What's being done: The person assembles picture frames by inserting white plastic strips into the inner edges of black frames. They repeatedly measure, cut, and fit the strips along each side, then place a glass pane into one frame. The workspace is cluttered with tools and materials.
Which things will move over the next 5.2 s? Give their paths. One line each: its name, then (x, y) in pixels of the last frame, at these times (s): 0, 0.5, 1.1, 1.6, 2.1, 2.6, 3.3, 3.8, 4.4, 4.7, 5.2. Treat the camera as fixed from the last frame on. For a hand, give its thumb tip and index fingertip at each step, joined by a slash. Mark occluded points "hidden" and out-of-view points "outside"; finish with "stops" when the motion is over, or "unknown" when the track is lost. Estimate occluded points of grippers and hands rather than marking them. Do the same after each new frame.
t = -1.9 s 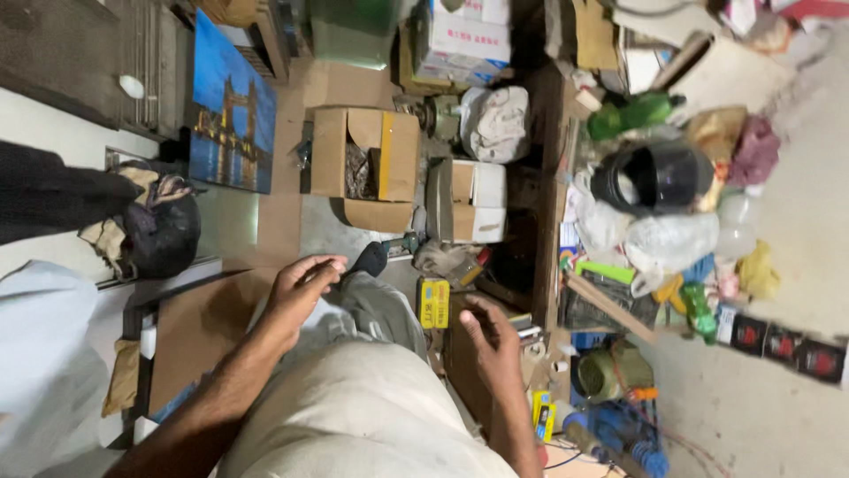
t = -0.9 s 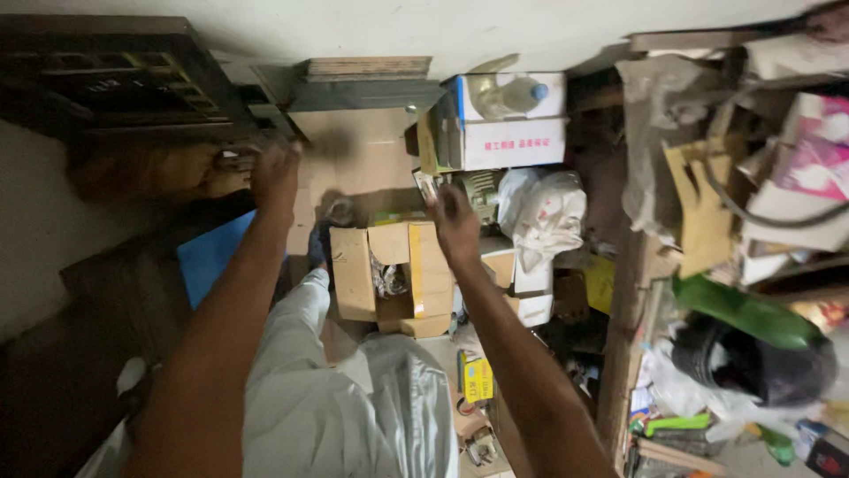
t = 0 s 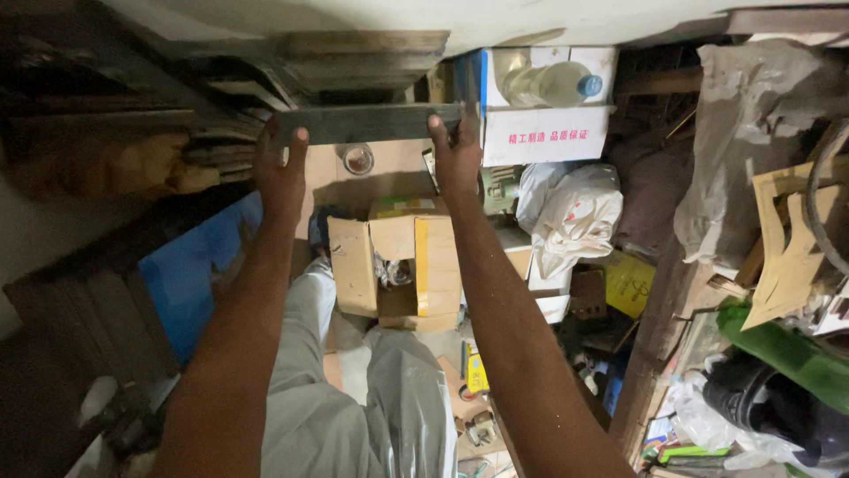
stack of greenish glass panes: (369, 123) (368, 100) (371, 112) (370, 116) (385, 137) (336, 184) (275, 249) (255, 264) (322, 306) (375, 416) (300, 352)
left hand: (315, 80)/(278, 61) (316, 59)/(264, 30) (310, 78)/(282, 48) (314, 81)/(302, 51) (334, 163)/(323, 165) (184, 241)/(229, 212) (173, 220)/(220, 189) (183, 201)/(219, 178) (216, 310)/(251, 298) outside outside
right hand: (407, 43)/(465, 17) (397, 2)/(446, 1) (391, 27)/(436, 6) (402, 34)/(452, 17) (432, 97)/(443, 68) (360, 199)/(385, 155) (452, 134)/(415, 123) (443, 124)/(412, 112) (573, 271)/(538, 265) outside outside

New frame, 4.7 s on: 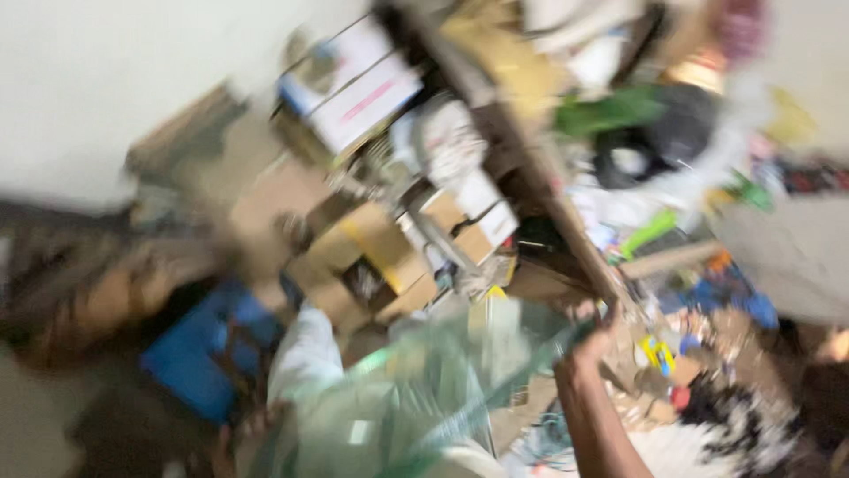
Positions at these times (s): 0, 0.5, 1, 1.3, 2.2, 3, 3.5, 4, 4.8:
stack of greenish glass panes: (418, 392) outside outside outside outside outside outside outside outside
left hand: (225, 399)/(265, 383) (407, 369)/(419, 388) (563, 368)/(556, 379) (647, 441)/(635, 444) outside outside outside outside outside
right hand: (620, 303)/(583, 309) outside outside outside outside outside outside outside outside

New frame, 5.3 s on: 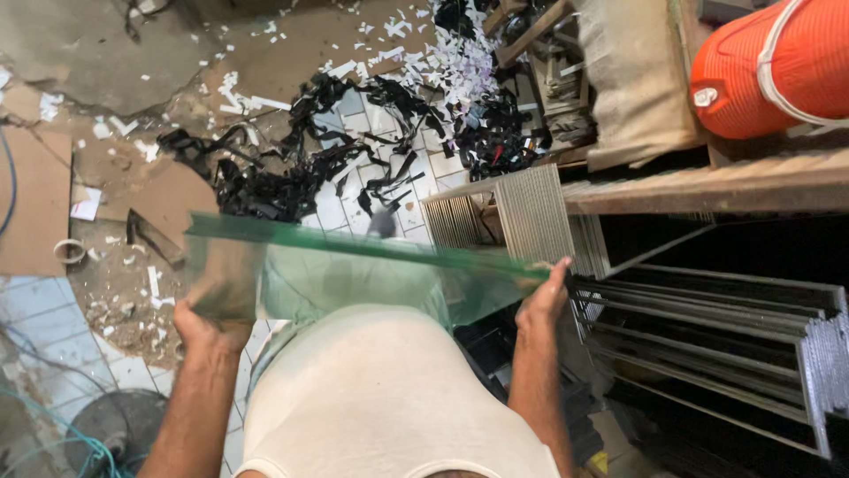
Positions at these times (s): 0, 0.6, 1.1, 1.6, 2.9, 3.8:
stack of greenish glass panes: (365, 272) outside outside outside outside outside
left hand: (191, 281)/(224, 254) outside outside outside outside outside
right hand: (570, 262)/(539, 266) (603, 48)/(585, 56) (611, 5)/(587, 7) outside outside outside

